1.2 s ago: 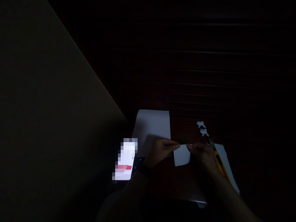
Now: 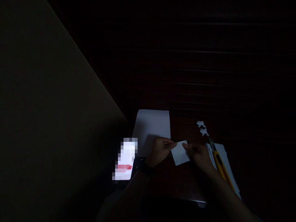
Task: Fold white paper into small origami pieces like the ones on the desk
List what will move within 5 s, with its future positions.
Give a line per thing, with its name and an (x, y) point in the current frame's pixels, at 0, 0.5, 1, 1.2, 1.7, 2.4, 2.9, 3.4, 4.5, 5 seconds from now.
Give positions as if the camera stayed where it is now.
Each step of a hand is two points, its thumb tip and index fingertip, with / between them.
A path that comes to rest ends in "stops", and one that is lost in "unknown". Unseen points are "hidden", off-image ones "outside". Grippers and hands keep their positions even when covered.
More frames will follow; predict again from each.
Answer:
small folded white paper: (180, 153) (180, 153) (179, 152) (176, 160) (174, 159) (176, 160) (173, 148) (178, 145) (179, 146) (182, 144)
left hand: (177, 144)/(177, 146) (180, 147)/(179, 145) (181, 152)/(179, 141) (180, 144)/(181, 148) (178, 143)/(176, 145) (180, 144)/(180, 146) (169, 134)/(169, 136) (175, 140)/(175, 143) (174, 139)/(175, 133) (174, 138)/(175, 131)
right hand: (186, 145)/(187, 153) (185, 147)/(186, 154) (185, 146)/(185, 151) (180, 151)/(183, 158) (178, 151)/(180, 159) (180, 151)/(180, 159) (186, 147)/(184, 142) (182, 150)/(181, 144) (183, 153)/(182, 138) (182, 152)/(182, 137)

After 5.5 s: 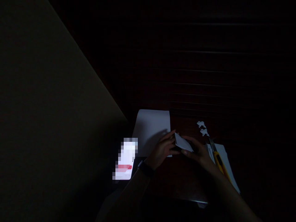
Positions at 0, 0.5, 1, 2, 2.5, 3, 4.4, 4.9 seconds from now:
small folded white paper: (183, 144) (182, 145) (176, 141) (179, 142) (184, 139) (181, 138) (181, 138) (183, 141)
left hand: (175, 140)/(177, 130) (176, 144)/(176, 133) (172, 137)/(172, 137) (174, 139)/(175, 140) (180, 142)/(176, 133) (178, 141)/(172, 141) (177, 142)/(176, 138) (179, 143)/(178, 139)
right hand: (185, 151)/(184, 137) (184, 153)/(183, 138) (184, 155)/(189, 131) (184, 160)/(180, 155) (186, 145)/(183, 142) (188, 143)/(185, 145) stops

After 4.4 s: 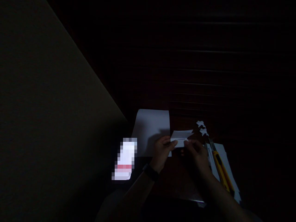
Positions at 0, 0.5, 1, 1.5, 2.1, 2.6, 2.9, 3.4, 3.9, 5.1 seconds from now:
small folded white paper: (181, 138) (182, 140) (183, 139) (183, 142) (182, 141) (181, 144) (182, 143) (183, 144) (183, 145) (181, 147)
left hand: (177, 142)/(175, 138) (179, 143)/(177, 139) (179, 143)/(177, 139) (178, 144)/(177, 140) (178, 142)/(177, 142) (178, 144)/(176, 146) stops
right hand: (187, 143)/(186, 142) (186, 143)/(186, 143) (185, 145)/(186, 141) (186, 144)/(186, 141) (185, 145)/(185, 142) (184, 149)/(183, 141) (185, 148)/(184, 141) (186, 147)/(185, 142) (188, 145)/(186, 141) (186, 144)/(185, 141)

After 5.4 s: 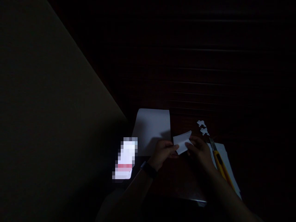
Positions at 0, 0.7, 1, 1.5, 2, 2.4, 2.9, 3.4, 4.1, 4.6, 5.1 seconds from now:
left hand: (179, 145)/(179, 148) (181, 144)/(183, 144) (182, 145)/(182, 145) (182, 145)/(184, 146) (181, 145)/(184, 144) (182, 144)/(181, 138) (181, 144)/(181, 141) (177, 144)/(179, 140) (177, 144)/(176, 146) (177, 144)/(177, 147) (178, 144)/(177, 148)
right hand: (187, 143)/(187, 138) (189, 141)/(189, 136) (188, 142)/(187, 137) (186, 144)/(187, 140) (186, 151)/(185, 144) (188, 145)/(188, 140) (187, 144)/(187, 142) (185, 146)/(186, 142) (184, 145)/(185, 144) (188, 142)/(187, 144) (185, 143)/(185, 145)

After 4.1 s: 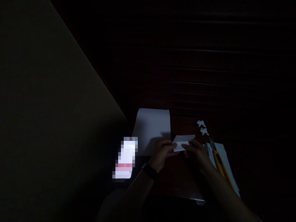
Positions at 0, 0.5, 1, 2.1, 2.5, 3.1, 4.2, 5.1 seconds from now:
right hand: (184, 145)/(185, 144) (188, 142)/(186, 144) (185, 143)/(185, 145) (185, 147)/(183, 143) (184, 147)/(184, 142) (186, 144)/(187, 140) (181, 146)/(185, 139) (183, 144)/(186, 150)

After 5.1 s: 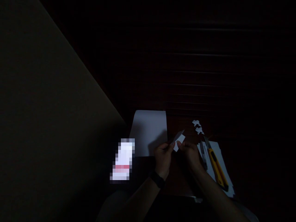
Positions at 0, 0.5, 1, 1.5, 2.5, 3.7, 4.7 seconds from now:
small folded white paper: (179, 141) (178, 142) (178, 143) (178, 137) (179, 140) (177, 146) (180, 187)
left hand: (175, 143)/(175, 147) (175, 144)/(176, 144) (176, 145)/(177, 145) (176, 146)/(175, 140) (176, 143)/(177, 146) (173, 149)/(172, 151) (178, 193)/(177, 191)
right hand: (179, 143)/(182, 149) (186, 137)/(184, 143) (187, 137)/(184, 138) (185, 141)/(184, 136) (181, 146)/(180, 139) (181, 154)/(179, 149) (182, 200)/(182, 179)

